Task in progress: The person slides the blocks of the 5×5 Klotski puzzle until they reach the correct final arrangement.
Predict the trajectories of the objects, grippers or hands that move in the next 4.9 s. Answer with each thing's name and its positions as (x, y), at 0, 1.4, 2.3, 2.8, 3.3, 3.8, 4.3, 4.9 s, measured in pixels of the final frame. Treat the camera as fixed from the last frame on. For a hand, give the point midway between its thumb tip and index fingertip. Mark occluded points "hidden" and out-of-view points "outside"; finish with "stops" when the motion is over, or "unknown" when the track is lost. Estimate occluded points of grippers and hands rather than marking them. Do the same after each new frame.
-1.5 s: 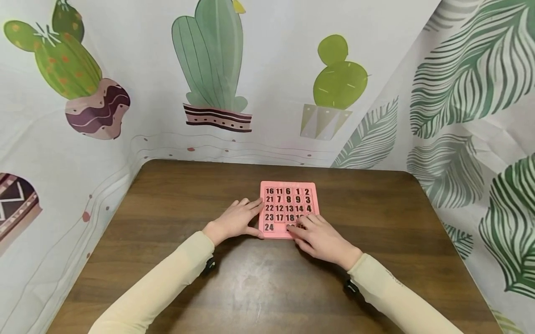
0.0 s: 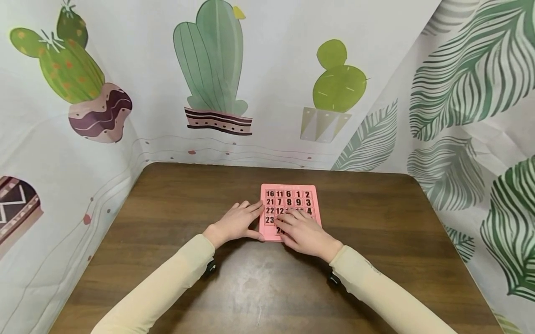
right hand: (278, 229) (274, 220) (274, 227) (274, 211) (273, 211) (273, 218) (276, 208) (276, 204)

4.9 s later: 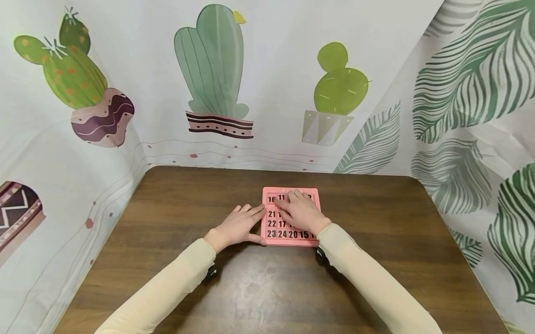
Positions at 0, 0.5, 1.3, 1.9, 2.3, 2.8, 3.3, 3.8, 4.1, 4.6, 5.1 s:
right hand: (278, 207) (280, 211) (276, 205) (293, 205) (287, 206) (294, 203) (299, 205) (294, 204) (308, 203) (309, 206) (304, 206)

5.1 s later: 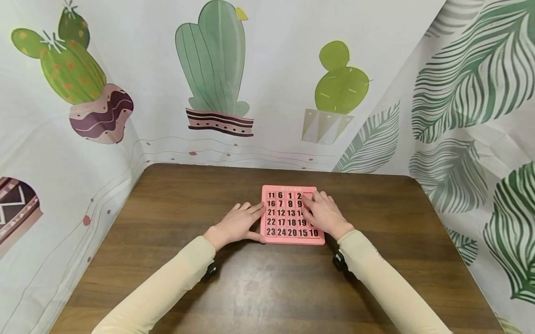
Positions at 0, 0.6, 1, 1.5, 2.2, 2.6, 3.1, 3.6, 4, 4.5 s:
right hand: (304, 204) (313, 213) (312, 208) (314, 210) (318, 223) (317, 220) (315, 214) (321, 229) stops

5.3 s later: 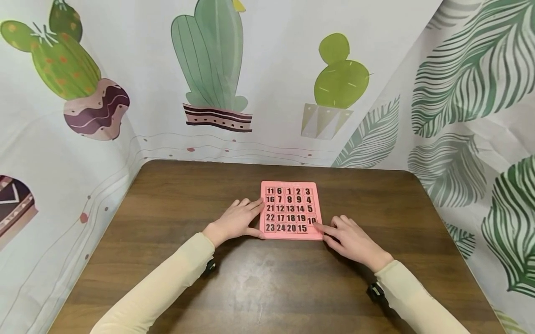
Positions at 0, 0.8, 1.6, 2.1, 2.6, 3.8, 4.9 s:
pink tile number 23: (270, 227) (270, 227) (270, 227) (270, 227) (270, 227) (270, 228) (281, 228)
right hand: (321, 232) (311, 239) (306, 237) (307, 237) (296, 235) (278, 234) (276, 224)

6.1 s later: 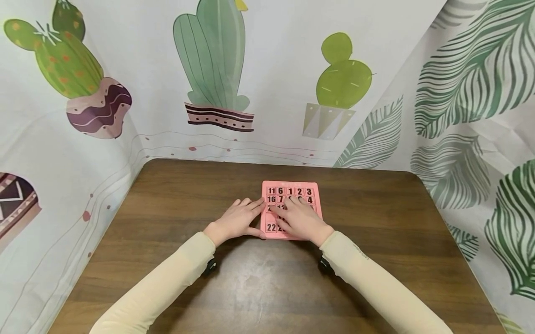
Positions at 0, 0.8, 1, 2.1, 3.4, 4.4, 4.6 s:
right hand: (274, 216) (274, 222) (275, 213) (274, 202) (277, 199) (289, 199) (285, 198)

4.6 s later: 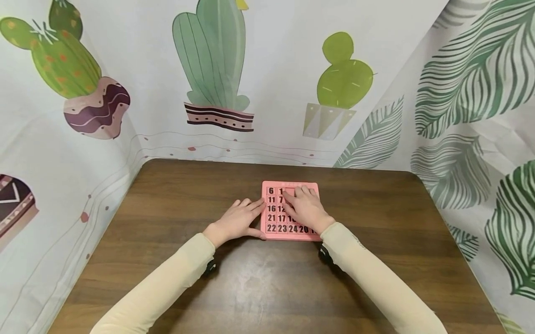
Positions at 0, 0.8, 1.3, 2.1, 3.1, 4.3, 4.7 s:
right hand: (285, 199) (296, 199) (301, 197) (304, 200) (313, 201) (315, 216) (318, 222)

